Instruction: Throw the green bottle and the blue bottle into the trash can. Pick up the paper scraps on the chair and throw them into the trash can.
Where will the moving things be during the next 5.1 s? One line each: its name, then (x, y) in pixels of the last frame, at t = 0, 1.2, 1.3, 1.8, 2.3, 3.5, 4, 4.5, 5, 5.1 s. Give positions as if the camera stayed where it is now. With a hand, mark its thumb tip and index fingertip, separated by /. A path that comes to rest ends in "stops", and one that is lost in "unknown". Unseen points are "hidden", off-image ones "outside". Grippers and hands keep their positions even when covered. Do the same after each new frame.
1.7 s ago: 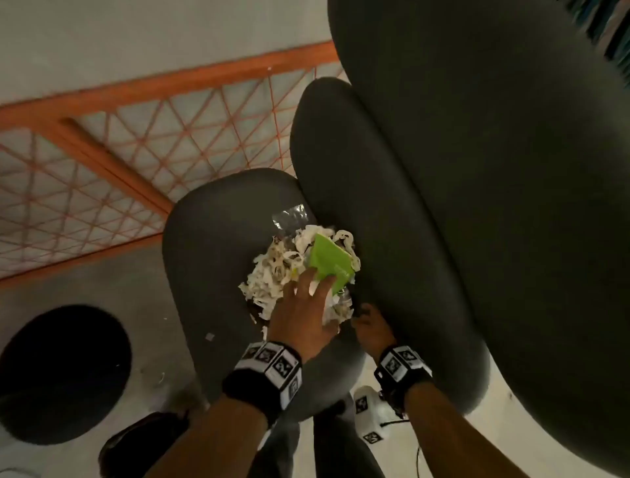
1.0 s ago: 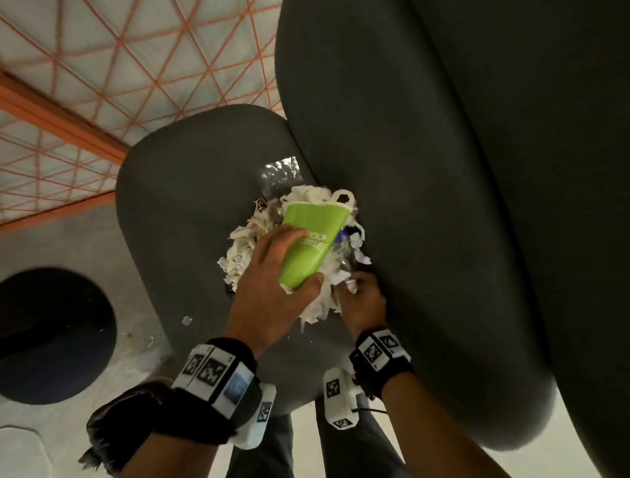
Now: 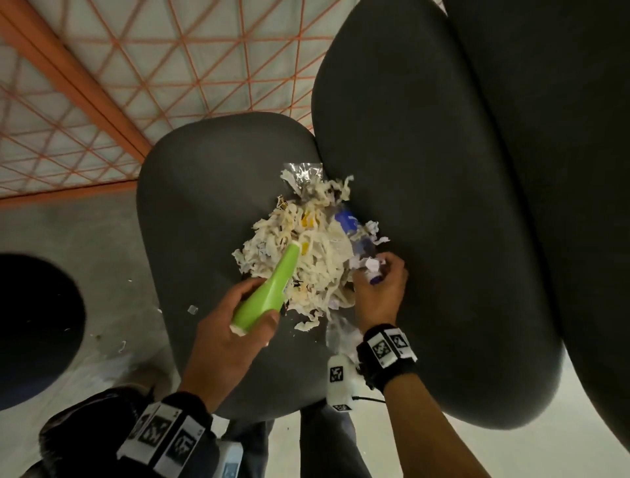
flattened green cup: (269, 289) (138, 457) (109, 477) (90, 448) (113, 428) stops
clear bottle with blue label: (356, 237) (201, 367) (129, 426) (111, 434) (108, 418) stops
large clump of paper scraps: (281, 246) (281, 246) (281, 246) (281, 246) (281, 246) (289, 265) (269, 279) (271, 277) (243, 293) (237, 294)
clump of white paper strips: hidden hidden hidden hidden hidden (334, 245) (317, 254) (312, 268) (352, 250) (357, 250)
left hand: (276, 315)/(267, 282) outside outside (74, 468)/(79, 470) (104, 462)/(99, 456) (275, 286)/(264, 247) (283, 313)/(262, 280) (282, 304)/(269, 275) (244, 312)/(232, 292) (239, 311)/(224, 291)
right hand: (355, 274)/(375, 255) (225, 404)/(219, 382) (137, 476)/(115, 464) (108, 460)/(100, 448) (116, 460)/(111, 445) (332, 254)/(329, 239) (294, 314)/(286, 262) (296, 297)/(300, 266) (342, 270)/(349, 246) (344, 267)/(352, 239)

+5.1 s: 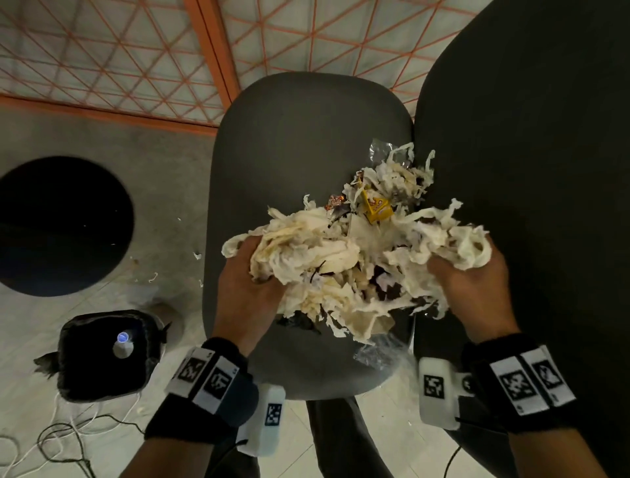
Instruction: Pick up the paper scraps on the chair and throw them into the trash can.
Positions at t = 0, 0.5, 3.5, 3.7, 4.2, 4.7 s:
large clump of paper scraps: (298, 248) (347, 251) hidden (57, 390) (112, 342) (137, 346)
clump of white paper strips: (445, 244) (486, 227) hidden (90, 345) (116, 324) (145, 329)
left hand: (296, 266)/(287, 239) (343, 270)/(331, 236) unknown
right hand: (424, 258)/(442, 230) (448, 247)/(468, 206) unknown

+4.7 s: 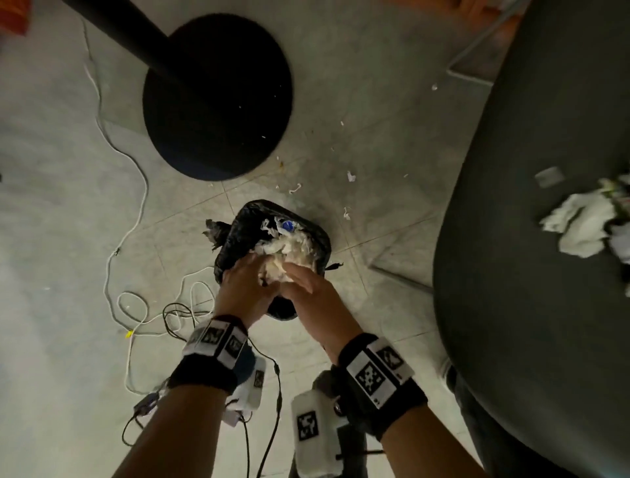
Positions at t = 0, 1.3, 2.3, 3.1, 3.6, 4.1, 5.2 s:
bundle of crumpled paper scraps: hidden outside (192, 304) (284, 240) (295, 258) stops
left hand: (278, 282)/(273, 256) outside unknown
right hand: (280, 284)/(277, 261) outside (318, 318)/(323, 237) (296, 259)/(298, 233) (425, 350)/(397, 308) outside outside

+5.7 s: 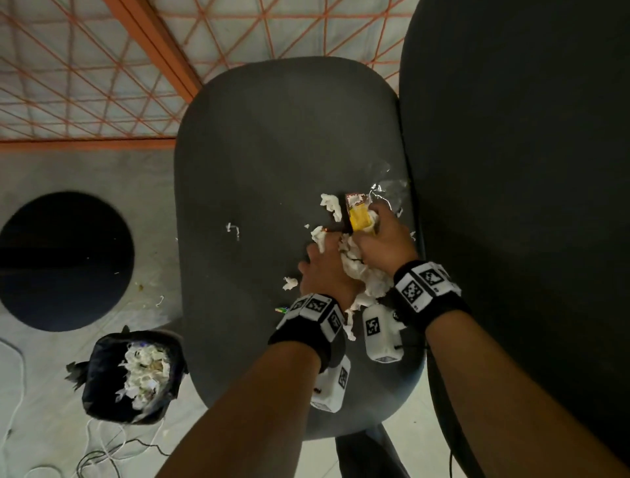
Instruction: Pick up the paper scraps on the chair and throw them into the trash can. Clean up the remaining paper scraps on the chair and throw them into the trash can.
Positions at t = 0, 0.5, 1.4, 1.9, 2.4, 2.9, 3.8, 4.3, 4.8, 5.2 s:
handful of torn paper scraps: (349, 271) (324, 315) (325, 313) (323, 313) (321, 314) (184, 340) (90, 387) (128, 361) (114, 380) (114, 380)
yellow carton with scraps: (360, 215) (360, 238) (376, 220) (375, 224) (375, 237) (297, 323) (149, 380) (160, 379) (142, 380) (142, 380)
clear plastic wrapper: (388, 189) (388, 189) (372, 176) (368, 179) (362, 204) (222, 284) (109, 369) hidden hidden hidden
left hand: (365, 284)/(339, 238) (327, 318)/(319, 286) (329, 314)/(318, 278) (328, 316)/(318, 280) (329, 318)/(318, 280) (193, 345)/(160, 312) (115, 400)/(98, 379) (165, 373)/(148, 351) (118, 410)/(112, 388) (213, 326)/(220, 309)
right hand: (356, 236)/(360, 217) (338, 229)/(394, 173) (351, 207)/(395, 179) (351, 209)/(401, 173) (352, 218)/(378, 194) (272, 273)/(279, 247) (123, 371)/(143, 346) (140, 365)/(146, 341) (128, 420)/(112, 402) (290, 307)/(275, 299)

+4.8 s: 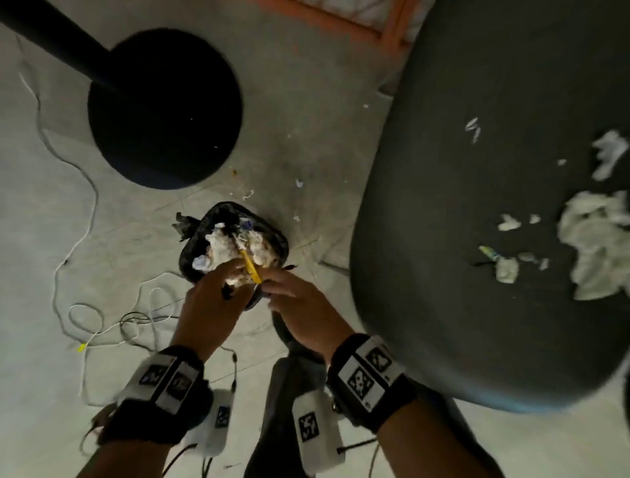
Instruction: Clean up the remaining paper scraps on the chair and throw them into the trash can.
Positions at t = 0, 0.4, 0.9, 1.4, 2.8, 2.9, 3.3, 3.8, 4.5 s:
small wad of white tissue scraps: (596, 241) (596, 241) (596, 241) (596, 241) (594, 255) (606, 255) (583, 258) (604, 271) (625, 264)
left hand: (254, 284)/(246, 259) (448, 234)/(455, 218) (473, 147)/(467, 145) (616, 158)/(612, 155) (624, 234)/(629, 222) (622, 255)/outside (553, 268)/outside (600, 265)/(609, 250) outside
right hand: (274, 299)/(256, 273) (612, 245)/(612, 228) outside outside outside (628, 242)/outside (594, 259)/(624, 243) (629, 257)/outside outside

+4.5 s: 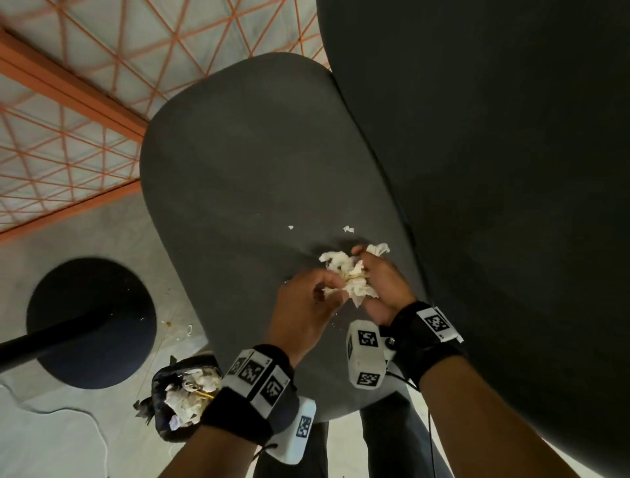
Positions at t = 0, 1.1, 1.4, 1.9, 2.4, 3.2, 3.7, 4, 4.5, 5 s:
small wad of white tissue scraps: (352, 273) (387, 306) (382, 313) (394, 300) (385, 315) (365, 311) (359, 314) (355, 319) (363, 324) (366, 324)
small crumpled paper scrap: (312, 312) (312, 312) (312, 312) (312, 312) (312, 312) (312, 312) (312, 312) (312, 312) (316, 321) (330, 298)
left hand: (347, 293)/(344, 280) (349, 287)/(344, 270) (331, 272)/(333, 269) (386, 302)/(386, 302) (351, 239)/(355, 226) (289, 230)/(293, 225) (282, 266)/(290, 262) (300, 296)/(301, 294) (310, 326)/(318, 318) (324, 301)/(331, 291)
right hand: (353, 257)/(351, 252) (376, 294)/(376, 282) (375, 301)/(369, 293) (378, 262)/(366, 285) (378, 276)/(380, 303) (350, 277)/(353, 303) (343, 279)/(347, 307) (340, 286)/(342, 310) (348, 291)/(351, 315) (353, 290)/(354, 312)

